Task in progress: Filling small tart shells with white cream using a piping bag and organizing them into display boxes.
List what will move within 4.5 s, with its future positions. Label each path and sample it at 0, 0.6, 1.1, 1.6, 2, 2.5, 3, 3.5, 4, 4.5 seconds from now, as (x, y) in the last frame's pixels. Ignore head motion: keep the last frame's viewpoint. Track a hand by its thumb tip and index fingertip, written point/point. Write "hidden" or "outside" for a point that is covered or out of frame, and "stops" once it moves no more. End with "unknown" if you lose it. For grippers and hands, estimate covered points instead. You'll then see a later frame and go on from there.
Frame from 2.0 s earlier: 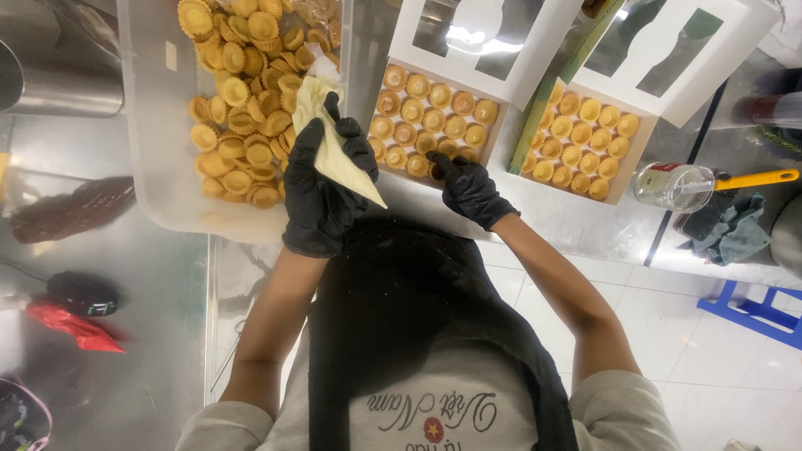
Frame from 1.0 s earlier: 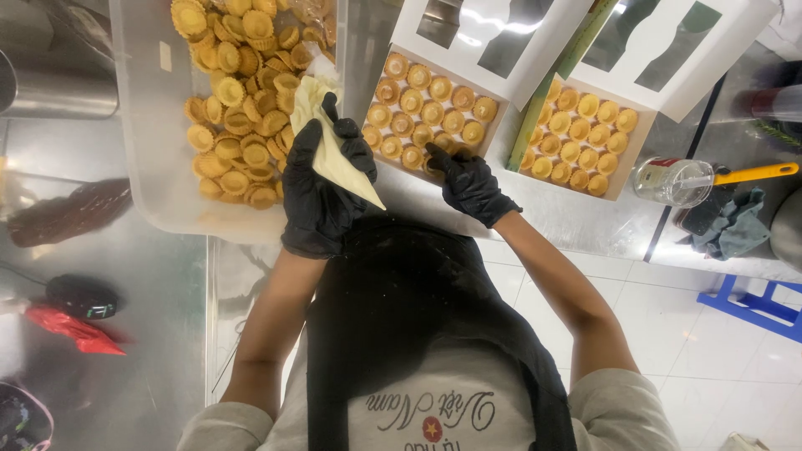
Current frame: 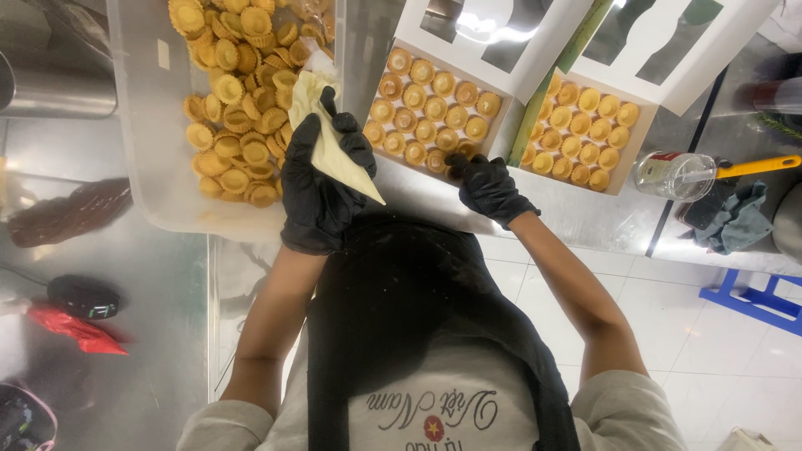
piping bag of white cream: (326, 142) (329, 142) (325, 145) (325, 144) (319, 145) (313, 148) (314, 144) (317, 144) (327, 143) (343, 140)
white window-lid box of tart shells: (436, 110) (436, 106) (438, 114) (440, 110) (432, 108) (423, 115) (422, 116) (421, 121) (423, 116) (407, 116)
left hand: (310, 122)/(326, 90) (312, 122)/(328, 93) (307, 124)/(323, 94) (307, 122)/(322, 91) (301, 125)/(317, 92) (294, 127)/(311, 95) (297, 125)/(313, 95) (300, 126)/(317, 97) (314, 123)/(332, 94) (333, 120)/(354, 93)
right hand: (468, 179)/(455, 166) (472, 161)/(462, 136) (474, 167)/(462, 136) (477, 162)/(470, 127) (470, 152)/(465, 114) (468, 145)/(461, 117) (465, 139)/(468, 108) (457, 144)/(461, 114) (454, 135)/(467, 104) (456, 129)/(464, 106)

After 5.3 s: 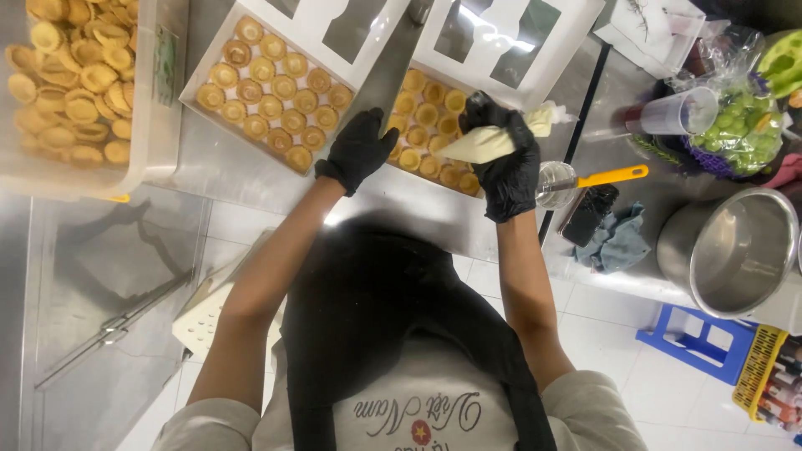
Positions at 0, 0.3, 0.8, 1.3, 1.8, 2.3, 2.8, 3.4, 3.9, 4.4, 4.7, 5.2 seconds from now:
piping bag of white cream: (496, 139) (454, 141) (453, 141) (459, 120) (463, 94) (464, 75) (488, 78) (486, 97) (479, 121) (480, 145) (494, 154) (505, 135)
left hand: (399, 132)/(387, 113) (387, 148)/(386, 143) stops
right hand: (513, 119)/(501, 117) (461, 111)/(450, 134) (459, 116)/(442, 144) (473, 92)/(452, 118) (472, 66)/(448, 100) (473, 46)/(446, 76) (500, 49)/(475, 74) (488, 70)/(465, 100) (484, 94)/(463, 123) (485, 120)/(464, 149) (503, 127)/(484, 147) (513, 106)/(494, 130)

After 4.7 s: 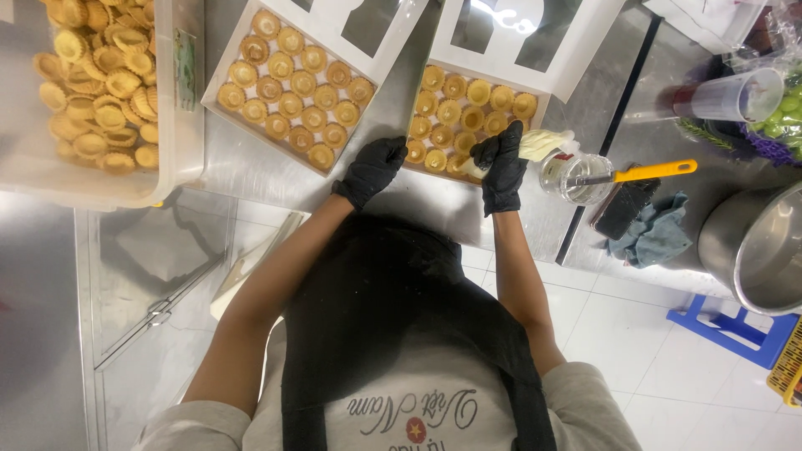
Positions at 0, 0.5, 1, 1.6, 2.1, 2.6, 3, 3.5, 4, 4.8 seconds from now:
piping bag of white cream: (511, 153) (524, 134) (531, 108) (541, 89) (540, 89) (545, 138) (542, 150) (554, 151) (563, 164) (544, 178)
left hand: (405, 150)/(404, 144) (404, 150)/(402, 145) (403, 150)/(402, 145) (403, 153)/(403, 147) (403, 153)/(403, 147) (492, 151)/(498, 123) (497, 185)/(505, 165) (461, 140)/(470, 118) (497, 193)/(503, 166) (487, 182)/(486, 151)
right hand: (521, 125)/(501, 146) (533, 103)/(511, 128) (538, 75)/(513, 105) (558, 57)/(527, 83) (559, 55)/(531, 76) (598, 102)/(583, 133) (568, 101)/(561, 130) (580, 109)/(571, 126) (616, 108)/(597, 146) (612, 127)/(595, 170)

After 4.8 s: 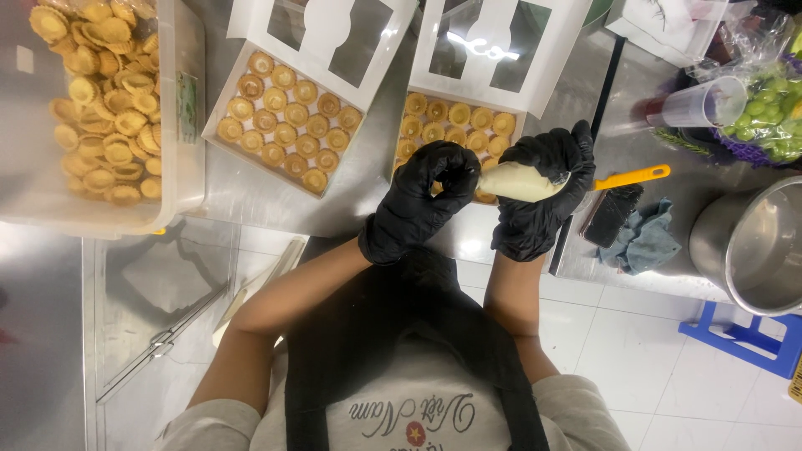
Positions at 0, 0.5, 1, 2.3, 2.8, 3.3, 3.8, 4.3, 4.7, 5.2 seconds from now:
piping bag of white cream: (526, 180) (530, 180) (532, 181) (520, 187) (540, 128) (529, 113) (540, 113) (545, 116) (547, 127) (544, 137)
left hand: (473, 187)/(469, 157) (474, 201)/(484, 175) (474, 199)/(474, 179) (468, 186)/(461, 165) (413, 170)/(413, 151) (375, 177)/(374, 161) (375, 178)/(376, 161) (383, 183)/(385, 161) stops
right hand: (587, 130)/(574, 171) (580, 141)/(572, 169) (580, 135)/(573, 176) (585, 146)/(567, 185) (595, 99)/(567, 130) (549, 80)/(522, 95) (566, 83)/(535, 104) (554, 86)/(539, 83) (564, 96)/(537, 119) (559, 108)/(533, 131)

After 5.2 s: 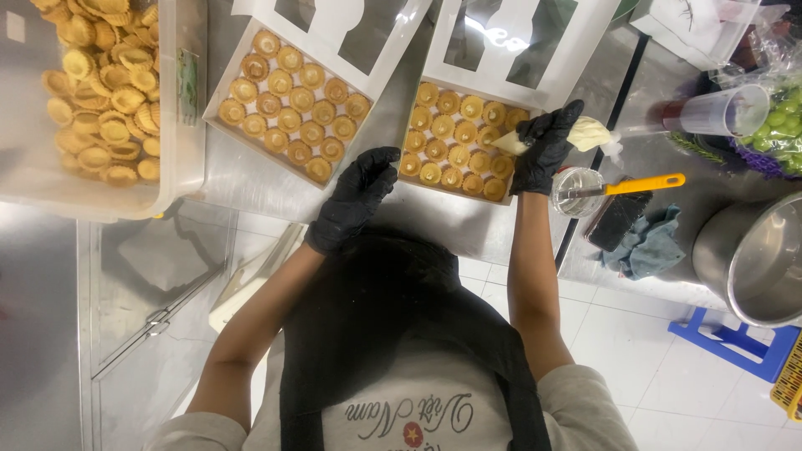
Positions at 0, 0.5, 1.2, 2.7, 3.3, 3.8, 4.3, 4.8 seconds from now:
piping bag of white cream: (555, 137) (544, 152) (525, 187) (545, 159) (559, 167) (568, 164) (573, 145) (583, 127)
left hand: (392, 177)/(395, 156) (398, 177)/(401, 156) (472, 213)/(469, 199) (410, 189)/(406, 150) stops
right hand: (573, 108)/(545, 130) (562, 122)/(534, 147) (567, 136)/(558, 163) (570, 130)/(539, 154) (569, 136)/(546, 161) (576, 135)/(552, 155) (579, 123)/(554, 134) (588, 101)/(560, 117)

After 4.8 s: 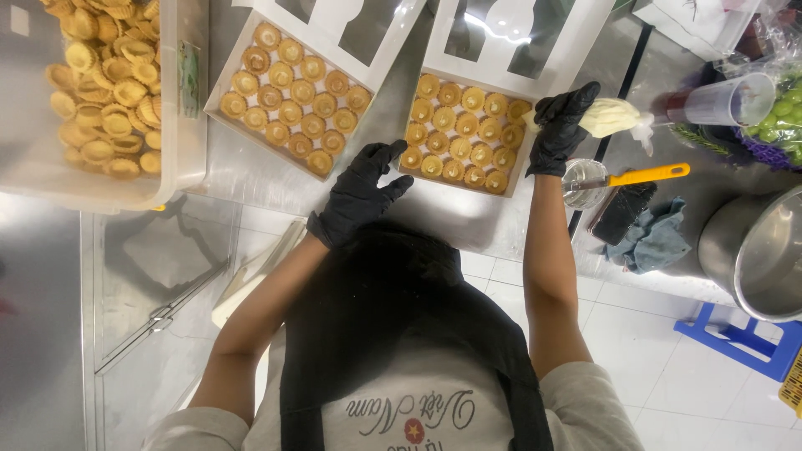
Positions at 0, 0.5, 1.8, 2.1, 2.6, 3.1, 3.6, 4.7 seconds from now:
piping bag of white cream: (581, 118) (597, 107) (342, 194) (400, 188) (459, 145) (453, 144) (454, 143) (368, 181)
left hand: (409, 183)/(403, 142) (406, 183)/(402, 142) (353, 175)/(356, 178) (426, 152)/(418, 145) (457, 109)/(461, 111) (445, 105)/(450, 120) (446, 105)/(449, 118) (418, 171)/(402, 146)
right hand: (587, 91)/(558, 108) (609, 77)/(585, 89) (450, 99)/(440, 83) (461, 102)/(456, 88) (457, 141)/(459, 121) (450, 169)/(458, 126) (445, 162)/(456, 126) (442, 110)/(429, 85)

